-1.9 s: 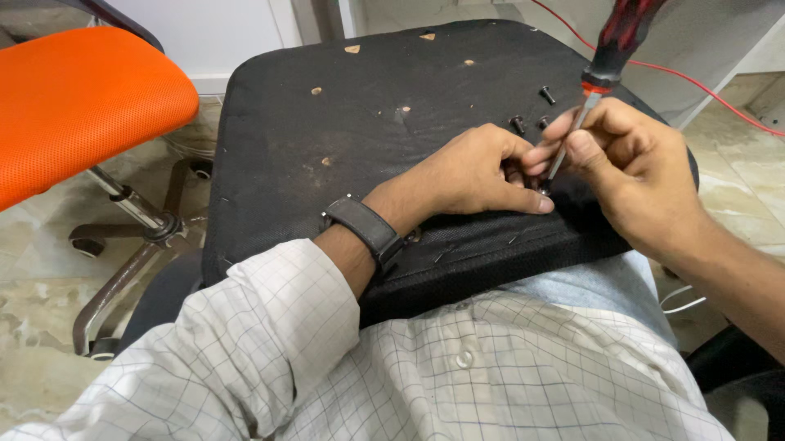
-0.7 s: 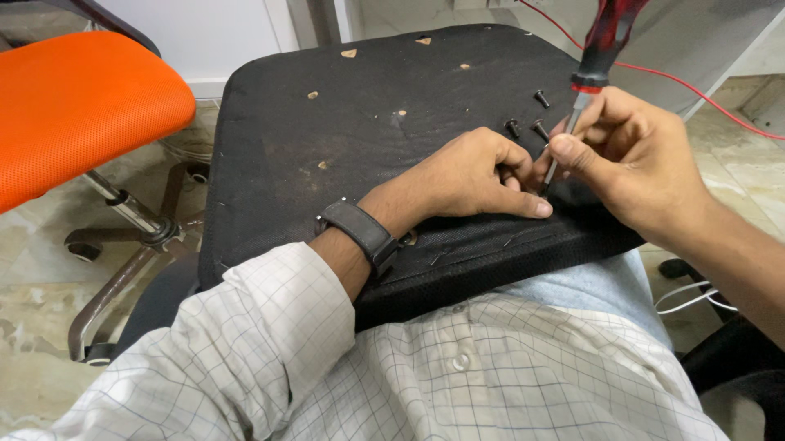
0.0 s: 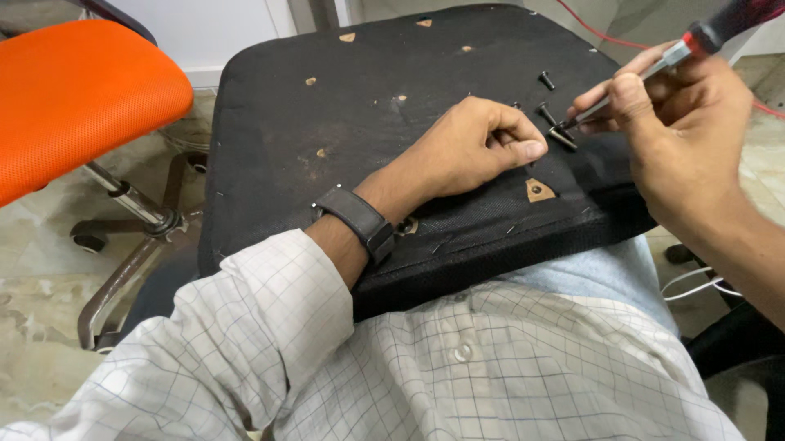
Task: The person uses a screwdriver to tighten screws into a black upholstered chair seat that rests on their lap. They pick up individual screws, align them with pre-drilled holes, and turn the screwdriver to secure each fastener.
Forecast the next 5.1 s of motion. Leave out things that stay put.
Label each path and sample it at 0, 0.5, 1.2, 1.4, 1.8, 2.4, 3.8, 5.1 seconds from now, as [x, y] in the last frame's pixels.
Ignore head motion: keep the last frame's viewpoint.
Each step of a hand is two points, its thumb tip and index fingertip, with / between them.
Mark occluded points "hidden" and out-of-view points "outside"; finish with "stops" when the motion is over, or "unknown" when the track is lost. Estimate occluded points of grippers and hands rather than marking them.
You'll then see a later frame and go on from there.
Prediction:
red and black screwdriver: [699, 40] [686, 54] [687, 45] [644, 73] [643, 68] [631, 58] [625, 55] [613, 69]
left hand: [542, 149]/[540, 147] [542, 175]/[538, 168] [549, 193]/[531, 177] [553, 196]/[525, 181] [554, 193]/[522, 180] [551, 178]/[537, 185] [554, 178]/[541, 172] [553, 183]/[524, 179]
right hand: [619, 73]/[619, 77] [609, 71]/[605, 82] [611, 72]/[600, 85] [587, 114]/[580, 129] [580, 109]/[576, 116] [575, 107]/[576, 106] [571, 120]/[564, 125] [560, 142]/[570, 143]

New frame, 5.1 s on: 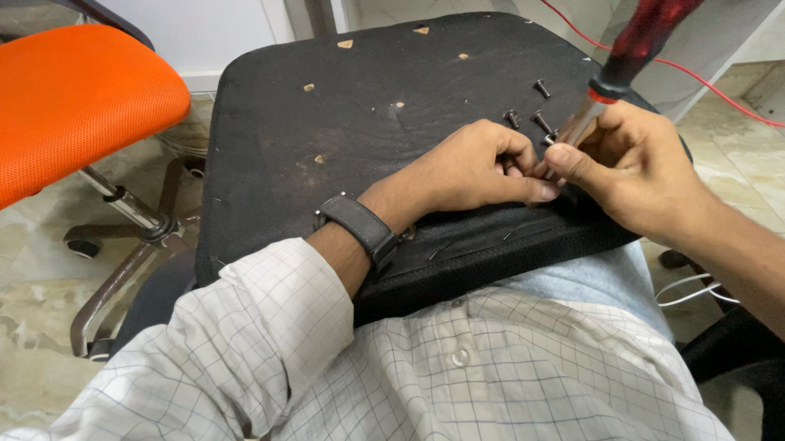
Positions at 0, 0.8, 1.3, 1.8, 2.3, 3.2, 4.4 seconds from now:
left hand: [549, 197]/[521, 193] [552, 197]/[516, 193] [549, 199]/[520, 196] [551, 196]/[524, 195] [549, 193]/[525, 189] [553, 192]/[537, 186] [550, 192]/[524, 189]
right hand: [556, 157]/[566, 158] [565, 133]/[559, 120] [565, 136]/[567, 133] [579, 126]/[567, 139] [570, 136]/[548, 136] [555, 141]/[566, 141] [553, 144]/[554, 144]

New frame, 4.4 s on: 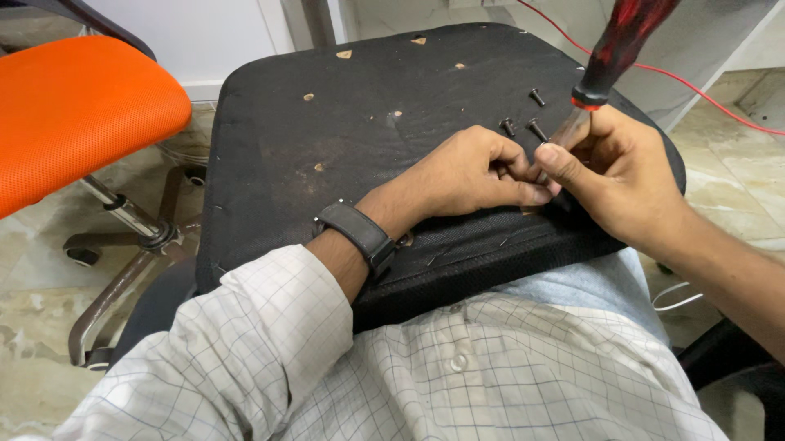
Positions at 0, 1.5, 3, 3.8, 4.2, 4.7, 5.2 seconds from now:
red and black screwdriver: [590, 96] [592, 88] [587, 88] [584, 88] [580, 90] [574, 91] [584, 91]
right hand: [546, 152]/[547, 152] [562, 139]/[542, 143] [557, 141]/[539, 155] [546, 152]/[544, 152] [551, 151]/[540, 155] [546, 153]/[543, 162] [553, 144]/[546, 156]

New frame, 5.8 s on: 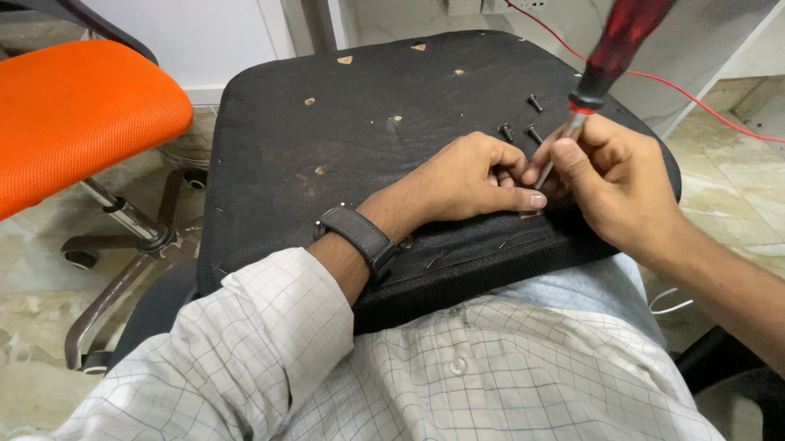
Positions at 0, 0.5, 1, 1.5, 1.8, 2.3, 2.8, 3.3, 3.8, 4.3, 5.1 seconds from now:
red and black screwdriver: [585, 102] [559, 94] [587, 95] [598, 100] [597, 102] [592, 102] [593, 101] [586, 108] [589, 105] [595, 99] [575, 103]
right hand: [559, 144]/[543, 157] [551, 137]/[538, 140] [560, 133]/[537, 135] [565, 139]/[560, 153] [556, 143]/[553, 148] [559, 155]/[549, 155] [558, 153]/[537, 155] [545, 161]/[546, 160] [550, 160]/[541, 164] [551, 152]/[537, 167] [537, 170]/[534, 166]

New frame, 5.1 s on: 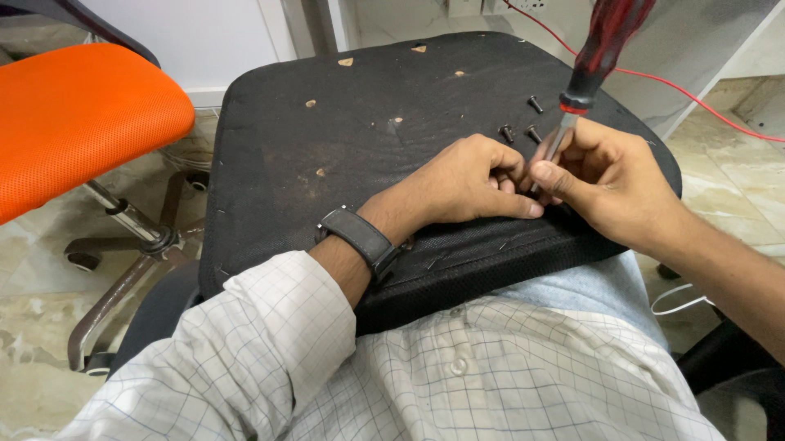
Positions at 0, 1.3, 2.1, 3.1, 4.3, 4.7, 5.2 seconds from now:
red and black screwdriver: [575, 103] [580, 103] [591, 115] [590, 113] [589, 107] [593, 109] [583, 104]
right hand: [538, 170]/[534, 166] [548, 157]/[535, 168] [542, 163]/[544, 173] [550, 161]/[553, 160] [559, 146]/[539, 164] [565, 145]/[546, 163] [560, 146]/[534, 155]

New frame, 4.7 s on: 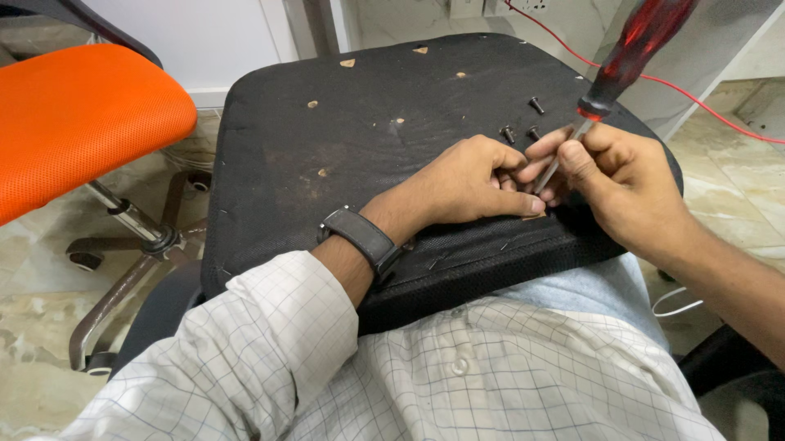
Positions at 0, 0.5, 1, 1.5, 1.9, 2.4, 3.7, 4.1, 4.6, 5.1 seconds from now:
red and black screwdriver: [594, 108] [584, 103] [583, 104] [588, 102] [580, 110] [568, 110] [572, 107] [572, 108] [578, 104] [581, 111]
right hand: [566, 144]/[548, 163] [561, 145]/[535, 155] [559, 150]/[540, 160] [562, 150]/[538, 157] [552, 159]/[532, 159] [541, 163]/[539, 175] [546, 163]/[529, 167] [548, 161]/[523, 161] [550, 153]/[526, 160] [545, 161]/[544, 155]

